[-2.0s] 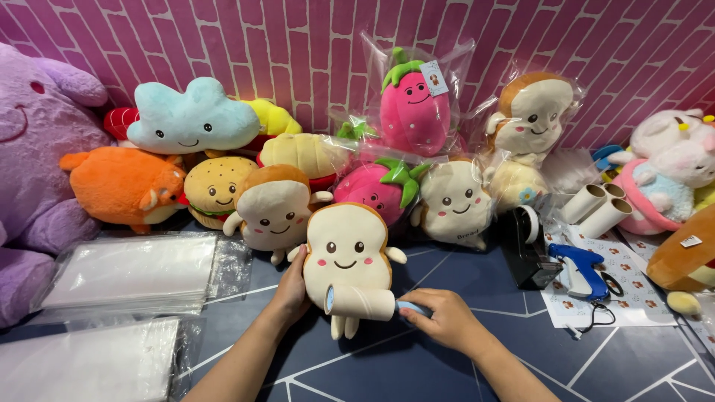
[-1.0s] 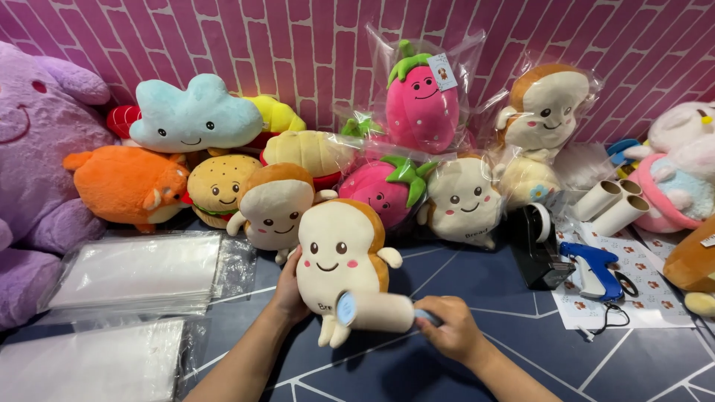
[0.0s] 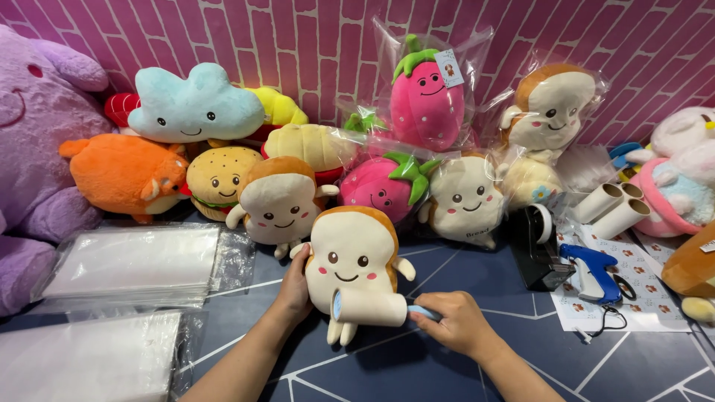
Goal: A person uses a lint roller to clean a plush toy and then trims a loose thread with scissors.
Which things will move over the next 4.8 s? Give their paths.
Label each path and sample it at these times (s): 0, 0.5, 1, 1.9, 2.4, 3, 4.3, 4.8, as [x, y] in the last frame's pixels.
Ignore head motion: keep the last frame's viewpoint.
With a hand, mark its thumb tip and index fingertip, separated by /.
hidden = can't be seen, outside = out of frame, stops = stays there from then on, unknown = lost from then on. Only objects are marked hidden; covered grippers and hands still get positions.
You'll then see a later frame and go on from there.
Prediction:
bread slice plush toy: [352, 266] [358, 259] [360, 260] [359, 262] [362, 258] [358, 259] [348, 253] [347, 251]
lint roller with blue handle: [372, 307] [393, 248] [355, 301] [370, 243] [338, 324] [353, 291] [397, 256] [352, 329]
left hand: [308, 245]/[328, 246] [312, 244]/[341, 238] [310, 245]/[340, 241] [293, 239]/[335, 229] [286, 238]/[330, 228] [318, 244]/[337, 232] [305, 239]/[334, 239] [303, 239]/[330, 238]
right hand: [412, 314]/[418, 313] [426, 289]/[425, 276] [400, 322]/[396, 307] [410, 288]/[403, 269] [393, 342]/[377, 328] [397, 313]/[387, 299] [426, 287]/[426, 283] [392, 332]/[394, 324]

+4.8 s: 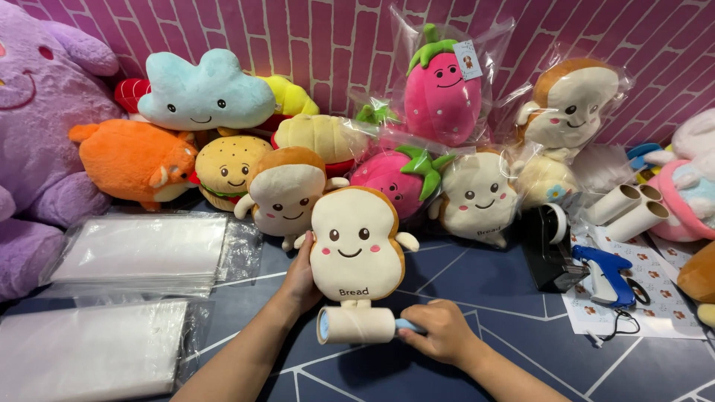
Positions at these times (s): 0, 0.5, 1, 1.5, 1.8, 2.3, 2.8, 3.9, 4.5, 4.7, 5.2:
bread slice plush toy: [355, 246] [364, 251] [361, 249] [366, 251] [369, 251] [366, 251] [369, 251] [357, 246] [363, 244] [361, 241] [371, 250]
lint roller with blue handle: [359, 325] [391, 247] [342, 321] [355, 252] [336, 325] [389, 237] [363, 304] [464, 223] [404, 215] [366, 278] [387, 212]
left hand: [311, 233]/[339, 233] [319, 235]/[345, 231] [317, 234]/[344, 234] [298, 231]/[345, 233] [296, 232]/[341, 228] [296, 231]/[341, 227] [292, 231]/[339, 228] [315, 243]/[328, 226] [315, 237]/[329, 228] [318, 239]/[328, 229] [324, 238]/[340, 221]
right hand: [400, 330]/[402, 322] [424, 290]/[420, 275] [393, 334]/[380, 324] [404, 285]/[393, 268] [393, 338]/[373, 325] [422, 277]/[421, 258] [403, 317]/[403, 312] [443, 266]/[443, 275] [434, 250]/[432, 241] [409, 302]/[407, 286] [430, 252]/[425, 233]

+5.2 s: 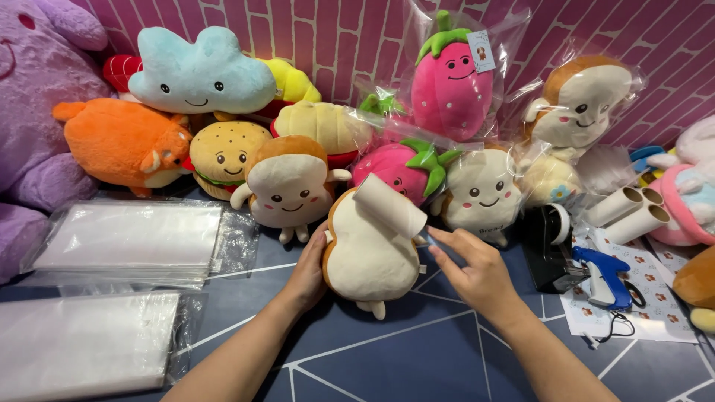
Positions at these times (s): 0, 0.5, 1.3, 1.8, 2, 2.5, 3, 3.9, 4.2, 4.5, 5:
lint roller with blue handle: [391, 208] [358, 307] [352, 315] [379, 284] [364, 313] [395, 269] [383, 301] [370, 294] [396, 214] [377, 238] [356, 295]
left hand: [324, 232]/[340, 215] [330, 232]/[345, 216] [316, 227]/[347, 219] [337, 241]/[343, 225] [332, 237]/[341, 225] [326, 233]/[340, 225] [322, 231]/[335, 231] [327, 240]/[323, 249] [327, 238]/[332, 249] [327, 235]/[327, 253] [316, 228]/[328, 243]
right hand: [435, 250]/[430, 231] [419, 325]/[402, 308] [409, 328]/[394, 313] [418, 302]/[411, 297] [405, 321]/[426, 321] [425, 292]/[434, 303] [424, 315]/[426, 305] [423, 330]/[420, 307] [437, 265]/[429, 244] [425, 291]/[413, 266] [422, 313]/[402, 289]

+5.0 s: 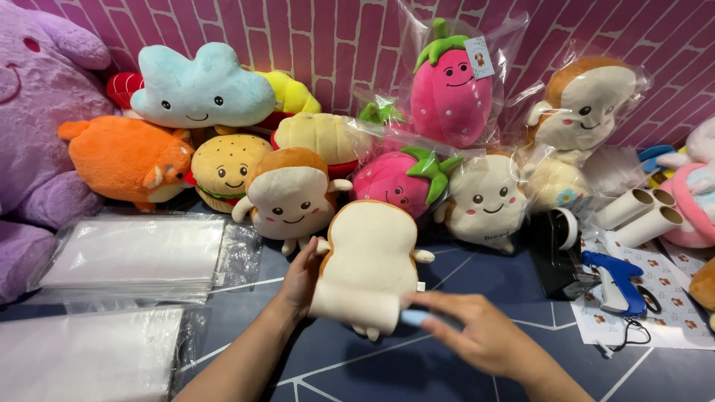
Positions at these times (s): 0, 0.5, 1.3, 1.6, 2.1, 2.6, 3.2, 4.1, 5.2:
lint roller with blue handle: [357, 306] [376, 279] [385, 284] [377, 338] [405, 232] [380, 292] [346, 303] [369, 313] [406, 240]
left hand: [317, 238]/[330, 253] [317, 233]/[337, 245] [336, 250]/[342, 237] [335, 250]/[343, 236] [336, 250]/[343, 234] [325, 242]/[342, 235] [321, 237]/[345, 240] [322, 238]/[345, 232] [321, 238]/[341, 229]
right hand: [424, 324]/[404, 299] [423, 291]/[427, 303] [427, 291]/[426, 297] [426, 325]/[422, 324] [442, 258]/[441, 274] [433, 300]/[426, 291] [410, 326]/[394, 309] [423, 334]/[420, 326] [439, 279]/[438, 269]

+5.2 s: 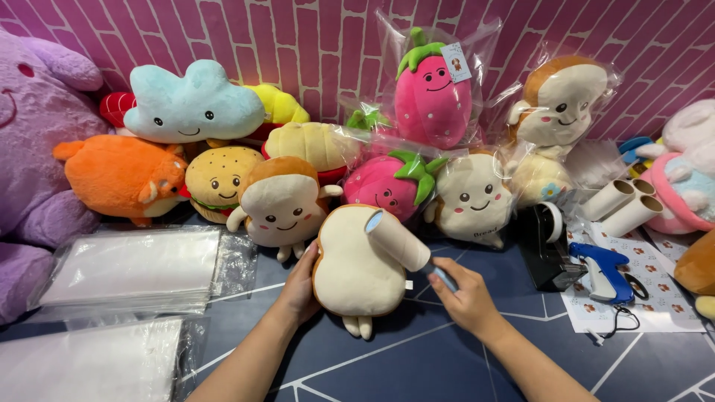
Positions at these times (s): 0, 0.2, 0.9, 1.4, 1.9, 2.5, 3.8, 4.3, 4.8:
lint roller with blue handle: [399, 241] [381, 273] [397, 241] [342, 326] [346, 286] [358, 250] [367, 219] [365, 239] [359, 251]
left hand: [316, 243]/[335, 234] [315, 243]/[335, 232] [317, 245]/[337, 231] [310, 242]/[340, 236] [318, 243]/[345, 250] [316, 243]/[348, 246] [311, 242]/[346, 246] [311, 243]/[347, 256] [308, 243]/[344, 246]
right hand: [432, 277]/[431, 267] [419, 300]/[416, 283] [430, 287]/[429, 273] [396, 346]/[381, 333] [397, 320]/[384, 301] [404, 296]/[395, 275] [410, 263]/[401, 246] [412, 288]/[402, 265] [406, 301]/[396, 278]

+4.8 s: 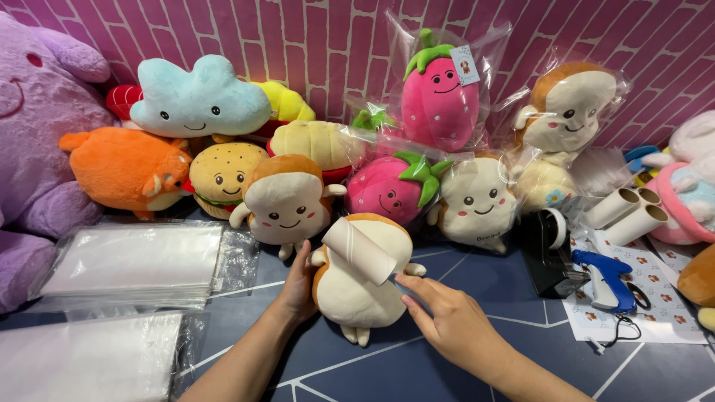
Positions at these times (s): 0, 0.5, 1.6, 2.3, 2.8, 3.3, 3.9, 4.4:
bread slice plush toy: [363, 270] [364, 266] [362, 264] [361, 263] [361, 264] [358, 262] [365, 262] [367, 256]
lint roller with blue handle: [361, 251] [356, 294] [361, 316] [384, 299] [408, 272] [368, 345] [423, 271] [352, 340]
left hand: [309, 242]/[345, 246] [305, 240]/[345, 238] [332, 257]/[342, 251] [330, 256]/[341, 249] [324, 247]/[345, 249] [315, 243]/[342, 242] [321, 252]/[350, 243] [325, 248]/[351, 247]
right hand: [406, 303]/[397, 279] [411, 324]/[398, 308] [404, 334]/[403, 325] [418, 315]/[437, 324] [439, 299]/[452, 308] [406, 344]/[432, 340] [443, 305]/[431, 286] [394, 348]/[411, 344]

